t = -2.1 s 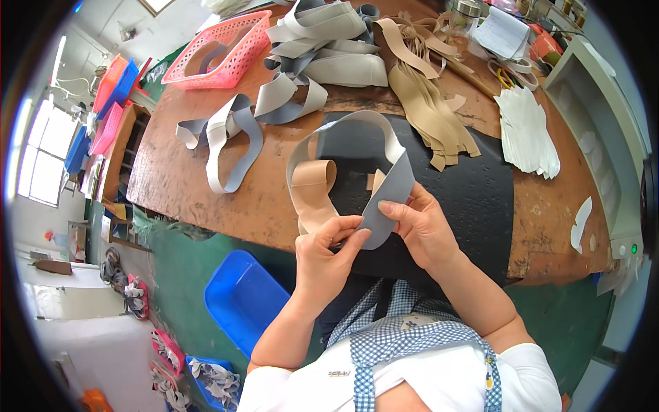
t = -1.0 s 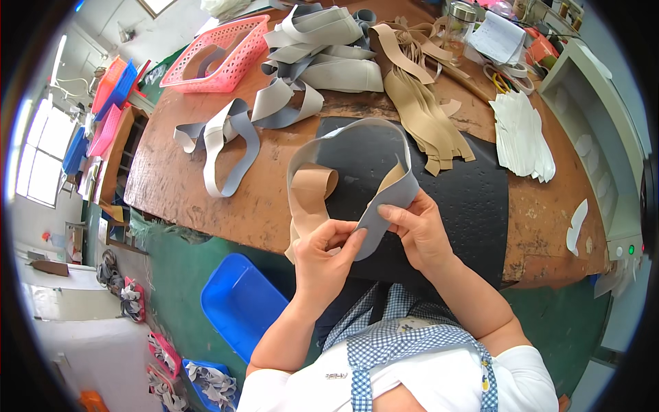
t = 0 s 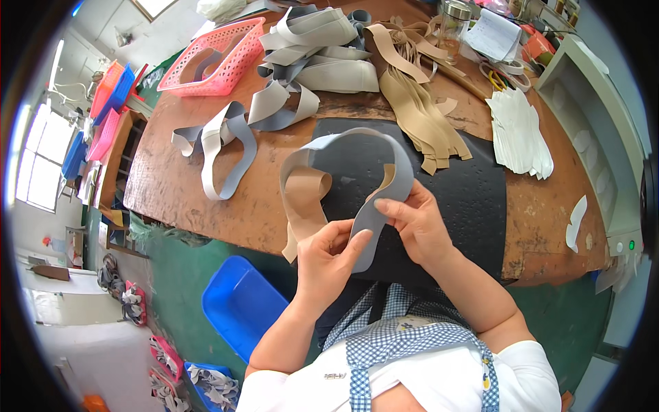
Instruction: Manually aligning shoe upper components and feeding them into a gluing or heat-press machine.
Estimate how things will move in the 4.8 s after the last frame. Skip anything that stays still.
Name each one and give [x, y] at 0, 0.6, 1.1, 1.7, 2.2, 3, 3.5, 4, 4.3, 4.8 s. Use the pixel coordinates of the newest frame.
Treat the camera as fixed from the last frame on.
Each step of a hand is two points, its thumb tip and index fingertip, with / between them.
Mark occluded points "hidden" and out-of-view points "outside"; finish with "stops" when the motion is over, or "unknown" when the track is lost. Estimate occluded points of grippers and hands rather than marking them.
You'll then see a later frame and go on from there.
blue-gray shoe upper loop: [389, 194] [391, 188] [389, 185] [354, 125] [373, 207] [386, 198] [386, 215] [362, 216] [378, 211] [366, 213]
tan lining strip: [305, 200] [305, 198] [314, 219] [338, 197] [430, 186] [433, 187] [420, 193] [407, 201] stops
left hand: [361, 230]/[359, 227] [362, 229]/[364, 232] [373, 256]/[367, 249] [376, 231]/[377, 223] [369, 223]/[357, 207] [389, 241]/[377, 218] [389, 229]/[395, 216] [329, 210]/[352, 196] [311, 205]/[342, 198] [338, 229]/[360, 215]
right hand: [381, 204]/[381, 186] [392, 196]/[403, 193] [405, 138]/[419, 126] [403, 233]/[397, 207] [410, 242]/[412, 231] [414, 251]/[419, 235] [413, 275]/[419, 260] [396, 297]/[407, 284] [408, 272]/[412, 260] [402, 272]/[407, 254]

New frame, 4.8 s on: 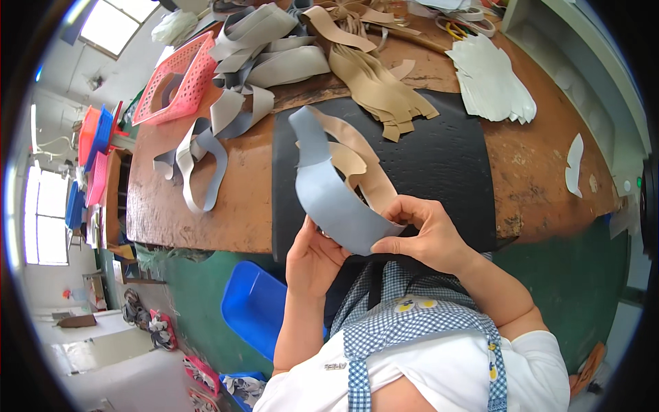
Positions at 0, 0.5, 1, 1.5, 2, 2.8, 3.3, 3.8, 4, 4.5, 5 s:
blue-gray shoe upper loop: [329, 196] [316, 208] [299, 223] [310, 199] [308, 211] [304, 205] [313, 207] [318, 201] [319, 200] [319, 202] [320, 210]
tan lining strip: [369, 173] [347, 171] [331, 184] [339, 175] [341, 180] [361, 176] [365, 171] [367, 171] [367, 171] [368, 178] [368, 184]
left hand: [307, 217]/[328, 198] [339, 230]/[337, 211] [338, 236]/[348, 217] [316, 230]/[331, 211] [325, 241]/[328, 220] [340, 230]/[334, 217] [351, 229]/[353, 225] [345, 229]/[343, 216] [336, 226]/[335, 214] [329, 221]/[327, 208] [332, 232]/[328, 217]
right hand: [374, 249]/[379, 230] [368, 245]/[380, 211] [359, 259]/[363, 207] [360, 247]/[363, 229] [359, 253]/[360, 221] [364, 244]/[366, 237] [365, 237]/[378, 234] [361, 236]/[364, 234] [362, 237]/[368, 235] [363, 246]/[370, 246] [355, 244]/[364, 249]

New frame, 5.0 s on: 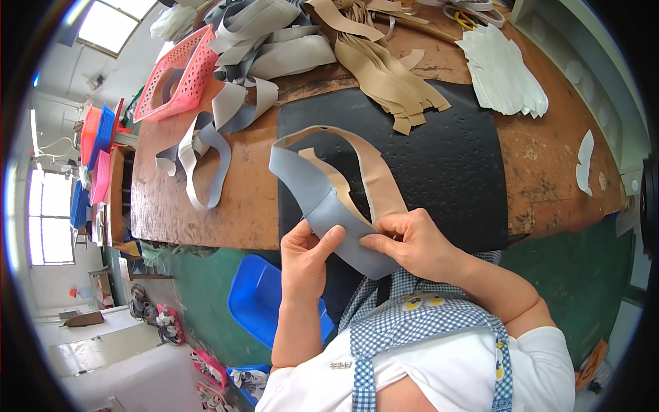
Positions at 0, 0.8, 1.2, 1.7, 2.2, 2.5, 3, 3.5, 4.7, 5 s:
blue-gray shoe upper loop: [327, 208] [328, 218] [328, 217] [326, 215] [329, 216] [326, 212] [332, 216] [331, 219] [338, 219] [339, 221]
left hand: [341, 231]/[336, 215] [341, 235]/[337, 222] [336, 231]/[333, 218] [337, 232]/[332, 217] [325, 221]/[321, 210] [330, 222]/[327, 213] [324, 221]/[321, 210] [317, 218]/[313, 208] [313, 206]/[310, 206] [314, 207]/[309, 208]
right hand: [365, 244]/[373, 248] [357, 241]/[371, 246] [351, 245]/[358, 243] [349, 242]/[359, 244] [352, 231]/[361, 238] [352, 227]/[355, 232] [349, 231]/[352, 233] [350, 233]/[354, 235] [351, 227]/[352, 223] [354, 225]/[351, 220]

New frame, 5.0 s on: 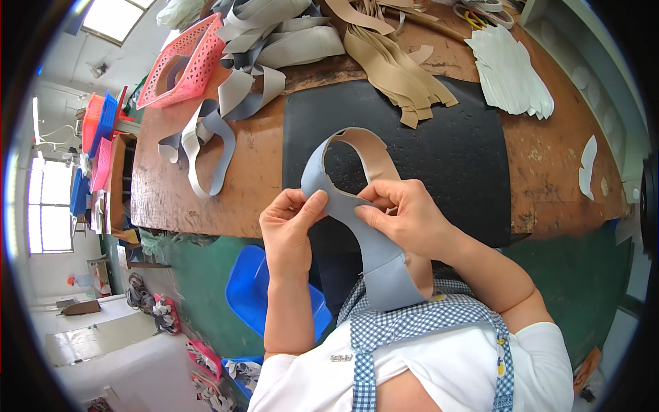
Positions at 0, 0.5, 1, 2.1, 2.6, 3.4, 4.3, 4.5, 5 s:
blue-gray shoe upper loop: [345, 209] [373, 163] [329, 150] [331, 161] [333, 159] [345, 163] [400, 159] [409, 170] [394, 165]
tan lining strip: [379, 165] [409, 203] [406, 187] [377, 190] [400, 187] [378, 190] [453, 168] [458, 174] [433, 179]
left hand: [320, 194]/[315, 195] [376, 189]/[360, 152] [360, 213]/[364, 186] [306, 247]/[306, 243] [303, 245]/[304, 241] [302, 240]/[306, 231] [430, 197]/[441, 185] [431, 192]/[435, 182] [424, 194]/[423, 173]
right hand: [359, 214]/[356, 209] [352, 72]/[341, 77] [492, 129]/[498, 112] [344, 237]/[332, 224] [331, 207]/[332, 203] [364, 259]/[340, 220] [507, 165]/[513, 152] [500, 169]/[506, 156] [449, 193]/[440, 176]

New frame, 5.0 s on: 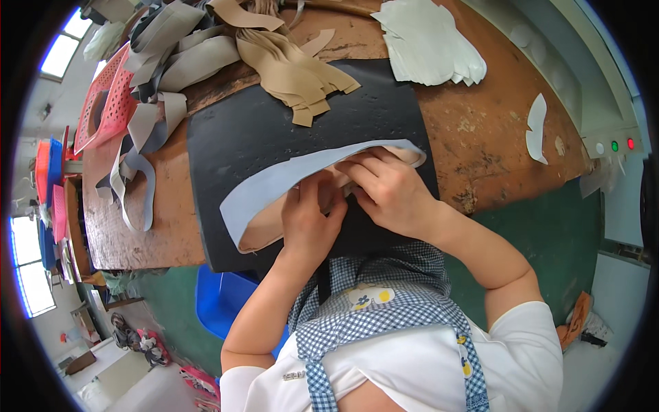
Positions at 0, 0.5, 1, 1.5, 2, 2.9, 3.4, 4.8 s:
blue-gray shoe upper loop: [293, 171] [286, 173] [292, 180] [271, 179] [268, 192] [236, 194] [245, 197] [242, 210]
tan lining strip: [340, 177] [341, 174] [352, 175] [340, 169] [338, 183] [234, 238] [305, 195] [248, 246]
left hand: [335, 193]/[327, 173] [332, 193]/[333, 170] [355, 237]/[345, 180] [258, 230]/[235, 204] [337, 200]/[323, 183] [282, 186]/[281, 184] [291, 217]/[292, 200] [315, 198]/[304, 192]
right hand: [361, 188]/[345, 173] [372, 181]/[357, 175] [378, 162]/[357, 128] [371, 132]/[362, 120] [362, 169]/[367, 159] [336, 215]/[318, 195] [318, 203]/[315, 176] [316, 188]/[317, 185]

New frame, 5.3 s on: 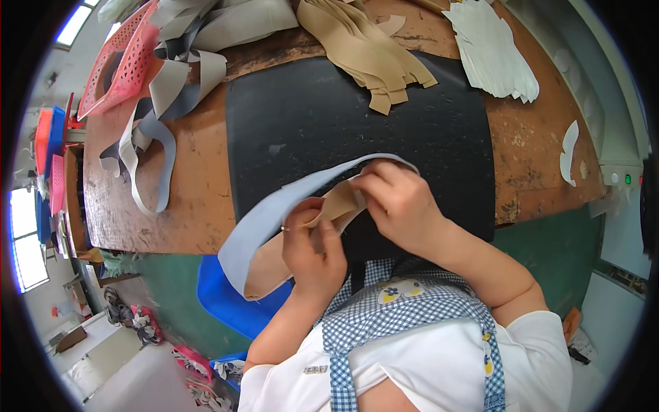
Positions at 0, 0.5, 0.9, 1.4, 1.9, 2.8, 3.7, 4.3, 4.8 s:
blue-gray shoe upper loop: [288, 198] [296, 208] [315, 211] [309, 208] [337, 206] [328, 198] [328, 199] [307, 191] [387, 147]
tan lining strip: [335, 206] [362, 193] [372, 194] [381, 188] [396, 190] [401, 178] [408, 173] [312, 234] [419, 185]
left hand: [327, 219]/[322, 208] [350, 227]/[356, 198] [344, 227]/[356, 191] [367, 237]/[369, 188] [374, 243]/[369, 193] [387, 234]/[401, 180] [399, 233]/[399, 176] [397, 215]/[392, 183] [397, 229]/[417, 196]
right hand: [367, 194]/[359, 182] [383, 187]/[376, 171] [386, 182]/[390, 171] [383, 180]/[391, 163] [410, 175]/[416, 175] [415, 172]/[422, 175] [420, 171]/[428, 173] [398, 186]/[386, 169] [444, 191]/[441, 174]

